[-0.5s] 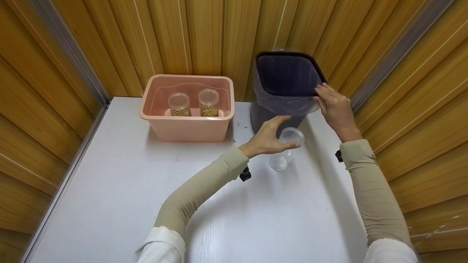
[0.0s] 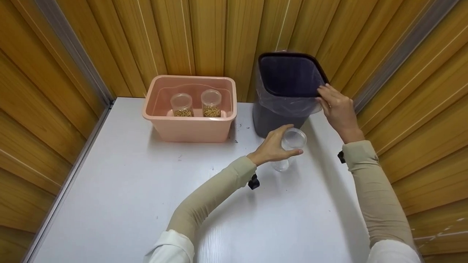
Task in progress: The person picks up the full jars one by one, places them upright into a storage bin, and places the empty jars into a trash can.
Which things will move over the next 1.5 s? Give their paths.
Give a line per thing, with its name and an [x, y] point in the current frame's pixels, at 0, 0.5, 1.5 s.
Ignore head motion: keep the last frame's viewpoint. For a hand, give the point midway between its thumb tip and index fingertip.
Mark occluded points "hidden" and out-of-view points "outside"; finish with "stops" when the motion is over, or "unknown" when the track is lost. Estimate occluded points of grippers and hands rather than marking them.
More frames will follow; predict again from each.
empty clear plastic jar: [287, 149] [288, 150] [292, 124]
left hand: [301, 141] [302, 144] [307, 115]

